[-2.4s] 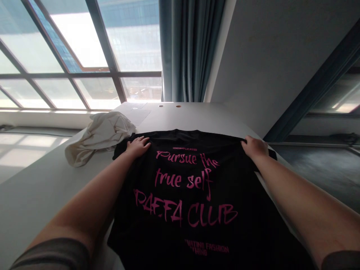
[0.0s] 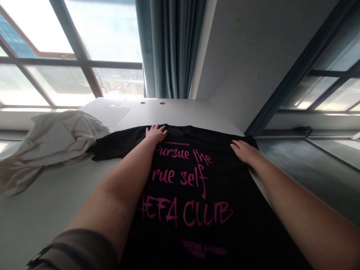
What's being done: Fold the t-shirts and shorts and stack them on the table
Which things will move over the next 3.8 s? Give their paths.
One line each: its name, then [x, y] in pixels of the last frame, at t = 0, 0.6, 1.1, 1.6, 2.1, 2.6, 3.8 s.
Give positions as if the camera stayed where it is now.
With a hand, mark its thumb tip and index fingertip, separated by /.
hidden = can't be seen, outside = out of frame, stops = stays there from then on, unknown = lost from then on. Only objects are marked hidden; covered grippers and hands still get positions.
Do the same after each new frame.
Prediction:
right hand: [233, 144]/[234, 141] [248, 138]/[252, 135] [265, 135]/[271, 131] [230, 143]/[232, 138] [236, 144]/[237, 141] [240, 141]/[245, 138] [229, 142]/[230, 136]

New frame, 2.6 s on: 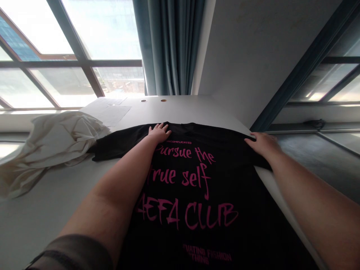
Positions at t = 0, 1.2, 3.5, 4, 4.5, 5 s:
right hand: [245, 138]/[250, 135] [233, 139]/[234, 133] [247, 150]/[249, 149] [250, 145]/[242, 141] [254, 145]/[258, 132] [228, 140]/[231, 135]

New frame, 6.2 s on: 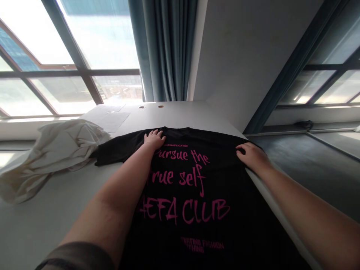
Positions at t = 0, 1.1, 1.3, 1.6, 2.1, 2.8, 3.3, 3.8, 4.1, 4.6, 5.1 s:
black t-shirt with pink lettering: [184, 189] [182, 188] [182, 187] [183, 194] [180, 210] [181, 222] [181, 235] [179, 255] [180, 221] [178, 195] [180, 196]
left hand: [166, 136]/[162, 132] [131, 193]/[136, 180] [131, 193]/[137, 179] [122, 225]/[130, 206] outside unknown
right hand: [237, 150]/[236, 149] [267, 161]/[254, 159] [269, 162]/[255, 161] [261, 163]/[248, 158] outside outside unknown

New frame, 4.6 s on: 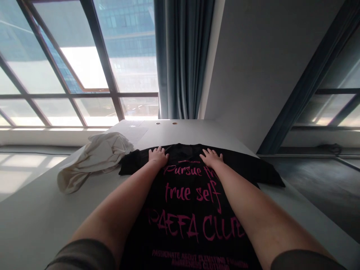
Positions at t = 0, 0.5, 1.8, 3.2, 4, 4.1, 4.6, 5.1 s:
left hand: [169, 155]/[165, 151] [179, 147]/[175, 143] [131, 167]/[131, 160] [127, 160]/[126, 159] [129, 161]/[125, 153] [129, 161]/[125, 152] stops
right hand: [201, 154]/[204, 150] [201, 149]/[204, 147] [200, 150]/[204, 146] [200, 150]/[204, 146] [154, 161]/[157, 153] [154, 157]/[158, 150] [154, 154]/[155, 150] [154, 152]/[155, 147]

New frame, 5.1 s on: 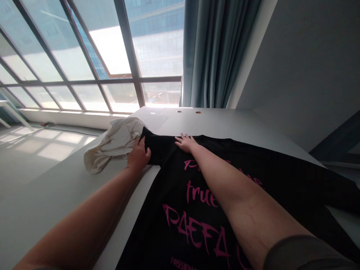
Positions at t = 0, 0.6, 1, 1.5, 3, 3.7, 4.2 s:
black t-shirt with pink lettering: [214, 213] [212, 218] [216, 223] [235, 236] [228, 221] stops
left hand: [148, 148]/[144, 136] [147, 150]/[144, 138] [148, 151]/[146, 139] [157, 143]/[154, 129] [191, 145]/[182, 138] [196, 150]/[193, 143] [197, 149]/[190, 143]
right hand: [175, 142]/[176, 137] [187, 142]/[190, 137] [206, 174]/[202, 163] [231, 191]/[221, 175] stops

